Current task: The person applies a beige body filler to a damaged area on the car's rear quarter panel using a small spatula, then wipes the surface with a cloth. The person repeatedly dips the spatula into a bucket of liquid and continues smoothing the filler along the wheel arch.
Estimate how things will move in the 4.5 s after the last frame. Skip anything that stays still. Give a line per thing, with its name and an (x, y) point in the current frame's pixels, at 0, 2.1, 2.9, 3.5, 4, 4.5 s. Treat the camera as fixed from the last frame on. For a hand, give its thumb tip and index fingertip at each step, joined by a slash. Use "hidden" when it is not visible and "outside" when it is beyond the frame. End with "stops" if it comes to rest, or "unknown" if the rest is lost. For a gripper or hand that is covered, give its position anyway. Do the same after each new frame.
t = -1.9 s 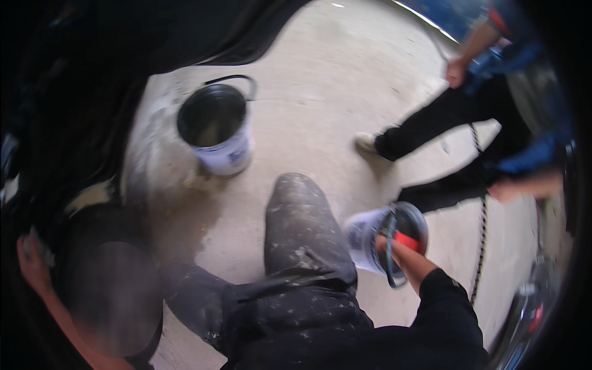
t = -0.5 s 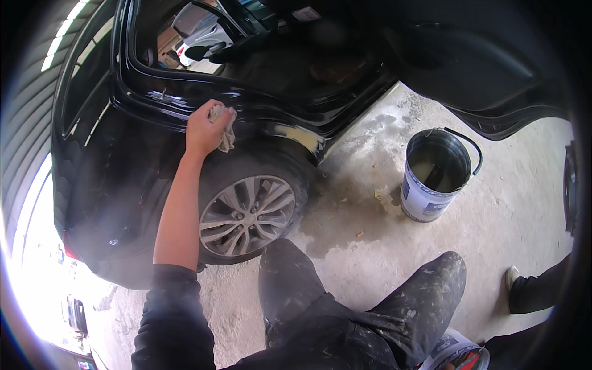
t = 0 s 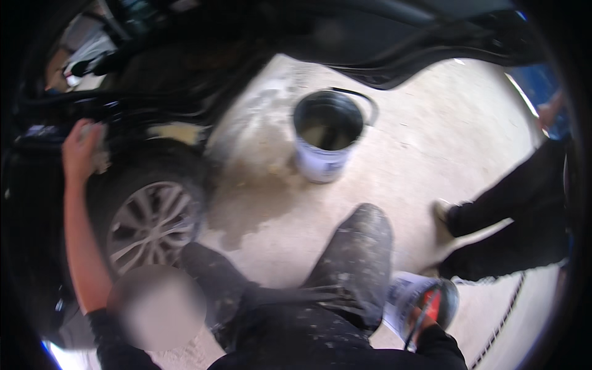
beige cloth: (98, 150) hidden (107, 149) (125, 144) (311, 125) hidden
small black sandpaper sheet: hidden (469, 283) (396, 155) (334, 119) (331, 110) hidden
right hand: (390, 288)/(389, 291) (465, 286)/(467, 280) (398, 156)/(408, 161) (329, 115)/(340, 119) (330, 109)/(335, 116) (329, 110)/(332, 119)

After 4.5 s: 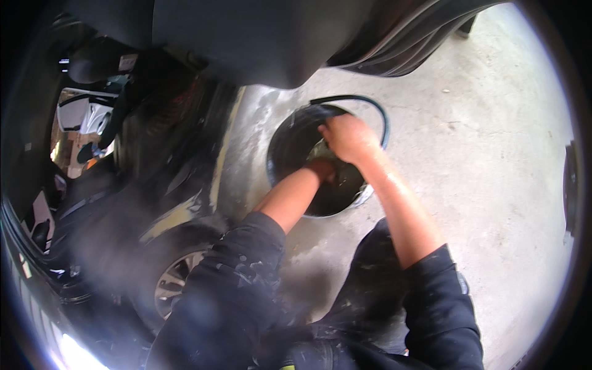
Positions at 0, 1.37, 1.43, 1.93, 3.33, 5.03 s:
beige cloth: hidden (192, 173) (185, 173) (153, 206) (136, 218) (136, 219)
small black sandpaper sheet: hidden (265, 137) (248, 139) (251, 198) (221, 166) hidden
left hand: (332, 184)/(335, 175) (191, 188)/(197, 162) (178, 188)/(182, 164) (149, 218)/(150, 198) (127, 243)/(126, 225) (129, 245)/(127, 228)
right hand: (322, 128)/(334, 135) (291, 133)/(290, 118) (262, 143)/(261, 128) (245, 195)/(251, 195) (213, 172)/(226, 163) (207, 192)/(218, 180)

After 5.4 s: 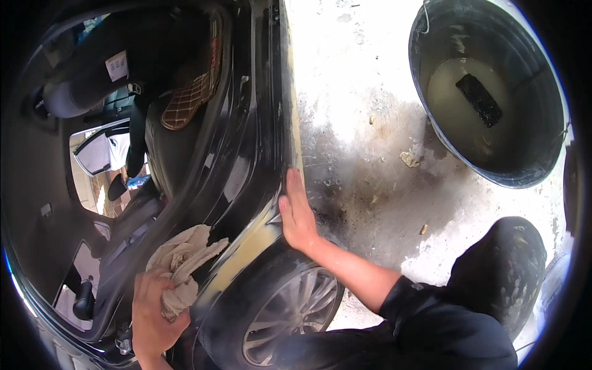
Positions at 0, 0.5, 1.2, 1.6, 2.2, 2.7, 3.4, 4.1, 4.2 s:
small black sandpaper sheet: hidden hidden (298, 142) (300, 188) hidden hidden hidden hidden hidden
right hand: (281, 189)/(292, 162) (287, 203)/(295, 175) (292, 149)/(301, 140) (294, 196)/(304, 183) (296, 170)/(302, 169) (295, 190)/(304, 183) (299, 191)/(304, 190) (286, 194)/(299, 177) (283, 200)/(297, 182)

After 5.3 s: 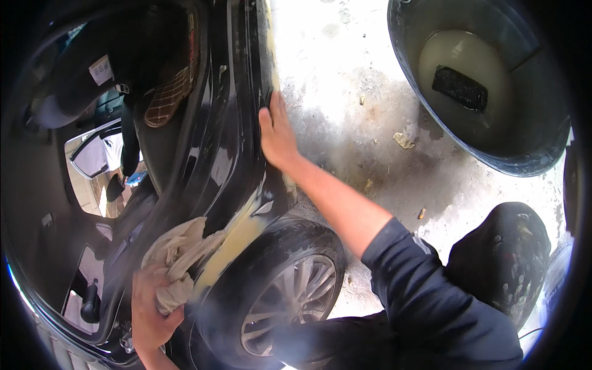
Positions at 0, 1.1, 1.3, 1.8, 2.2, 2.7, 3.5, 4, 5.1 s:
small black sandpaper sheet: (272, 98) (317, 158) (313, 167) (316, 165) (317, 171) (301, 177) (300, 177) (303, 180) (302, 167)
left hand: (178, 305)/(166, 283) (186, 292)/(174, 271) (187, 293)/(174, 271) (187, 294)/(174, 272) (188, 294)/(174, 273) (187, 294)/(173, 273) (186, 295)/(175, 273) (187, 297)/(175, 274) (191, 299)/(179, 277)
right hand: (263, 113)/(277, 96) (319, 157)/(310, 147) (312, 168)/(305, 154) (313, 168)/(304, 151) (315, 173)/(306, 161) (285, 170)/(289, 177) (285, 173)/(290, 175) (287, 169)/(290, 174) (287, 167)/(292, 171)

